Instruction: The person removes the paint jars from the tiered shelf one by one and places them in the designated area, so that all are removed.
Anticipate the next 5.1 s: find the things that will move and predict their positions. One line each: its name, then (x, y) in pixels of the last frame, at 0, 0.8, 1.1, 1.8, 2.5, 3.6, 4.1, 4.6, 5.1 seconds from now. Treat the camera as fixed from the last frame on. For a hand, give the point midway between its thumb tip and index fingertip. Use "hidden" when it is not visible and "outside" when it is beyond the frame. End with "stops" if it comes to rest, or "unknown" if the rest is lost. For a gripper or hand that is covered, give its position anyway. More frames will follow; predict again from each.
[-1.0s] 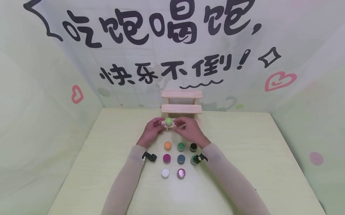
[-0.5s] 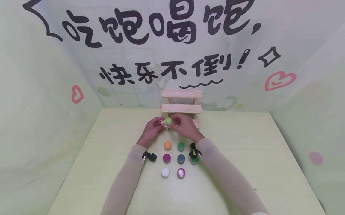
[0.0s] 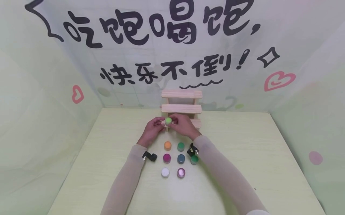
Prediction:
lime green paint jar: (169, 121) (172, 123) (175, 125) (180, 130) (186, 139) (193, 157) (195, 168) (196, 173) (196, 173)
right hand: (168, 122) (172, 124) (174, 126) (179, 131) (185, 139) (193, 159) (195, 170) (197, 175) (197, 175)

